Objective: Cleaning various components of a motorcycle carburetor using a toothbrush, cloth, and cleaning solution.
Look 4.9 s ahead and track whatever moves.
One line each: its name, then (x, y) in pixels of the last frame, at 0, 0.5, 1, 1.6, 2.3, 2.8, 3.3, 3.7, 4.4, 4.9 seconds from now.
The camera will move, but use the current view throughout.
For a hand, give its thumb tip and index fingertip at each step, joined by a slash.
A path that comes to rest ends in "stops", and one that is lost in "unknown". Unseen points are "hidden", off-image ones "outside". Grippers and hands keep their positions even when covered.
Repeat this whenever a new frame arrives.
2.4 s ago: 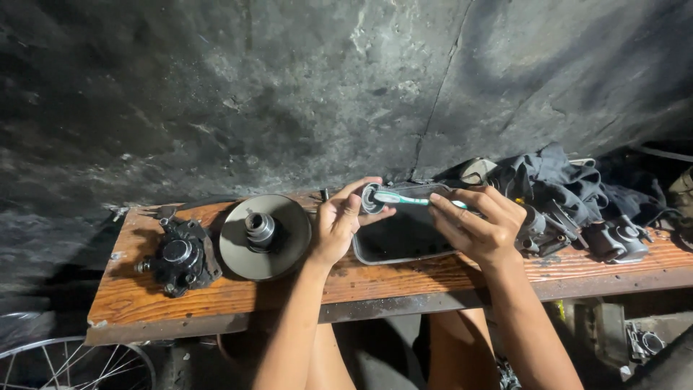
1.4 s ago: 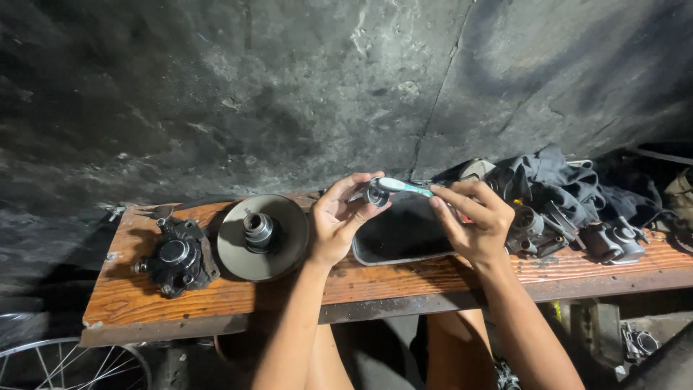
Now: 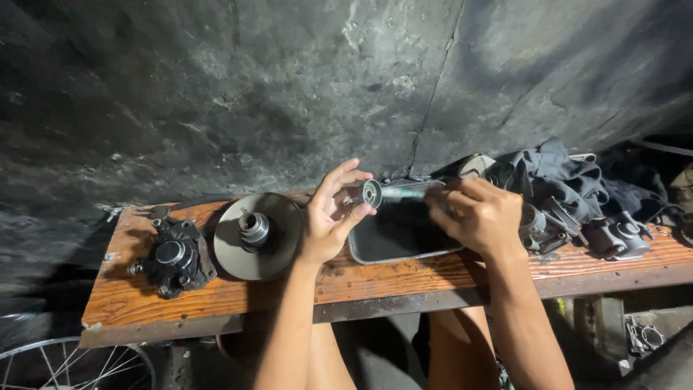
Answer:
round silver carburetor cap: (370, 194) (367, 197) (370, 199) (380, 206) (376, 205) (374, 204) (370, 200) (372, 202) stops
green and white toothbrush: (422, 195) (414, 197) (428, 187) (416, 196) (414, 202) (421, 196) (421, 196) (410, 213) (417, 196) (416, 197)
left hand: (370, 204)/(356, 161) (378, 213)/(354, 165) (387, 217)/(363, 170) (393, 224)/(366, 167) (389, 222)/(369, 169) (390, 221)/(368, 171) (387, 215)/(361, 170) (386, 216)/(367, 179) (389, 216)/(362, 178) (389, 219)/(362, 184)
right hand: (428, 199)/(442, 203) (426, 200)/(427, 196) (440, 192)/(441, 189) (432, 201)/(429, 197) (428, 205)/(430, 205) (436, 199)/(434, 196) (434, 199)/(436, 200) (415, 211)/(431, 214) (432, 199)/(431, 196) (432, 200)/(429, 197)

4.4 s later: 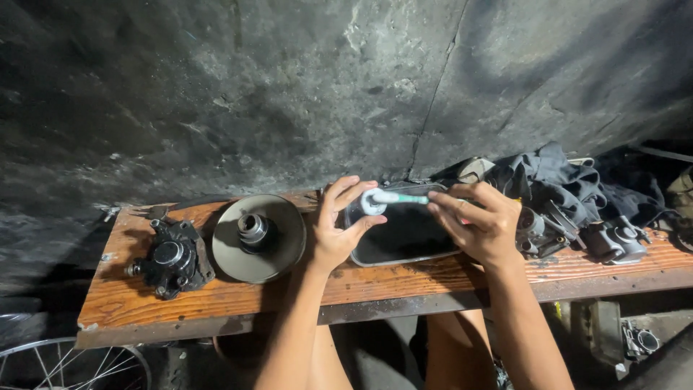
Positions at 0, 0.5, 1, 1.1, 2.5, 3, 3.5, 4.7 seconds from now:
green and white toothbrush: (418, 199) (417, 200) (416, 210) (424, 197) (417, 201) (420, 209) (420, 202) (430, 190)
left hand: (390, 219)/(363, 181) (390, 222)/(363, 187) (388, 222)/(357, 186) (388, 221)/(356, 187) (392, 225)/(361, 198) (386, 218)/(355, 199) (387, 221)/(356, 203) (386, 218)/(349, 202)

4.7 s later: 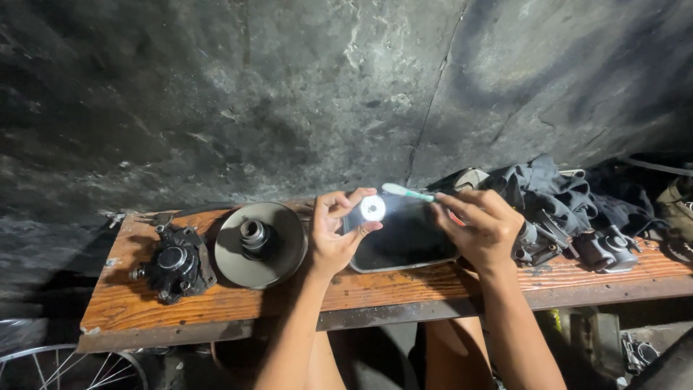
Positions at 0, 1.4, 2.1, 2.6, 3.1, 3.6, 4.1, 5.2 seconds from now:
green and white toothbrush: (427, 196) (420, 207) (426, 203) (413, 209) (413, 211) (412, 205) (428, 199) (413, 231)
left hand: (384, 223)/(348, 206) (381, 226)/(345, 190) (359, 206)/(350, 175) (364, 206)/(374, 181) (357, 195)/(377, 189) (362, 196)/(383, 188) (374, 212)/(373, 187) (376, 221)/(367, 183)
right hand: (438, 202)/(440, 200) (430, 208)/(429, 208) (435, 206)/(436, 200) (421, 212)/(417, 207) (422, 211)/(417, 209) (427, 206)/(418, 204) (438, 203)/(436, 198) (513, 194)/(515, 173)

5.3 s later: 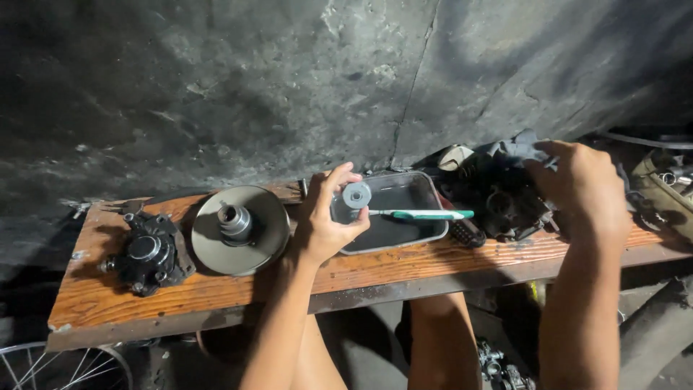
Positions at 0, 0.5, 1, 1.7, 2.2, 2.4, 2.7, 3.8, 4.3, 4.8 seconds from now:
round silver carburetor cap: (356, 195) (362, 193) (479, 142) hidden hidden hidden hidden hidden hidden hidden
dark gray cloth: (520, 160) (593, 114) (564, 170) (601, 154) (624, 149) (632, 150) (623, 171) (614, 176) (620, 170) (614, 166)
left hand: (362, 205)/(349, 166) (367, 203)/(351, 168) (488, 159)/(484, 105) (524, 152)/(518, 137) (520, 154)/(510, 134) (511, 136)/(521, 150) (527, 169)/(526, 147) (508, 154)/(511, 169) (554, 176)/(553, 134) (559, 168)/(546, 116)
right hand: (526, 167)/(537, 145) (622, 91)/(618, 79) (535, 142)/(531, 136) (568, 123)/(546, 124) (520, 168)/(526, 149) (533, 157)/(542, 142) (561, 162)/(545, 165) (544, 179)/(526, 186) (531, 169)/(512, 166) (543, 164)/(517, 161)

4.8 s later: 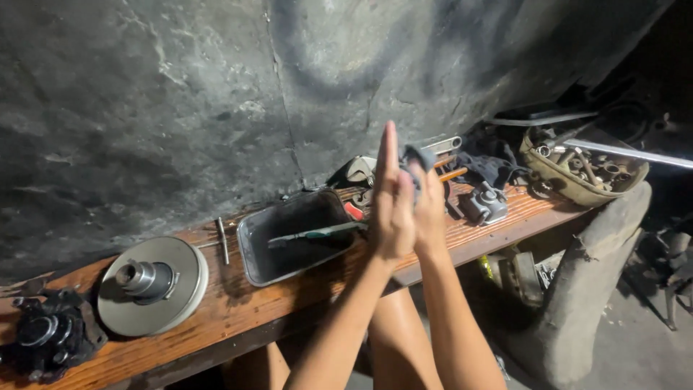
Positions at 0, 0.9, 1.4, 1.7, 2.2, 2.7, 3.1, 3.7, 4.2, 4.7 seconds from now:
round silver carburetor cap: hidden hidden hidden hidden (440, 179) (368, 172) (368, 185) (393, 194) (397, 201) (390, 207)
dark gray cloth: (416, 168) (386, 225) (483, 188) (460, 186) (488, 185) (466, 120) (430, 157) (430, 157) (430, 157) (419, 165)
metal carburetor body: (418, 214) (418, 214) (418, 214) (418, 214) (418, 214) (418, 214) (411, 211) (431, 201) (422, 224) (420, 226)
left hand: (404, 171)/(392, 126) (291, 167)/(338, 110) (448, 213)/(447, 180) (444, 200)/(442, 180) (433, 189)/(432, 177) (370, 182)/(359, 158) (390, 201)/(365, 168) (425, 215)/(408, 187) (435, 227)/(413, 199) (427, 231)/(408, 206)
right hand: (416, 164)/(399, 165) (394, 218)/(381, 218) (496, 182)/(483, 169) (474, 176)/(472, 165) (510, 166)/(515, 158) (496, 103)/(489, 89) (425, 241)/(400, 188) (422, 226)/(428, 184) (427, 253)/(425, 208) (426, 174)/(429, 163)

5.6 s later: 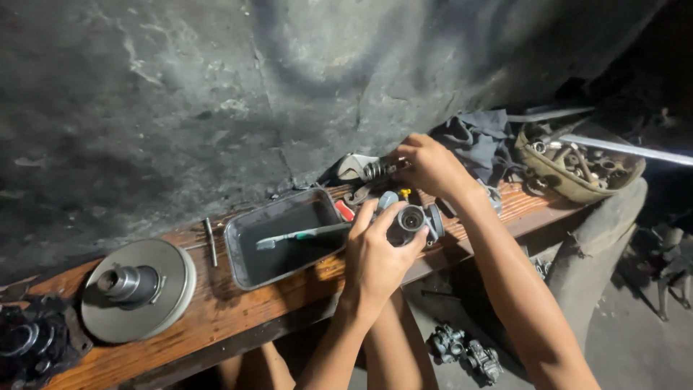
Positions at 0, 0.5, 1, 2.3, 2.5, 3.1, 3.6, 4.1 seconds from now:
round silver carburetor cap: (388, 202) (395, 199) (403, 197) (404, 194) (409, 195) (389, 200) (397, 199) (410, 196)
metal carburetor body: (415, 224) (428, 233) (421, 224) (417, 221) (419, 225) (414, 228) (400, 229) (423, 224)
metal coil spring: (383, 169) (494, 163) (461, 224) (425, 233) (435, 237) (430, 233) (418, 231) (409, 230)
left hand: (423, 227)/(405, 204) (437, 240)/(424, 216) (434, 229)/(417, 202) (430, 218)/(421, 195) (433, 222)/(424, 198) (404, 217)/(401, 188) (407, 210)/(390, 177) (423, 208)/(405, 180)
right hand: (389, 179)/(395, 161) (457, 201)/(495, 131) (436, 219)/(433, 170) (426, 208)/(423, 200) (432, 210)/(423, 204) (423, 216)/(420, 198) (409, 214)/(404, 204) (444, 207)/(438, 187)

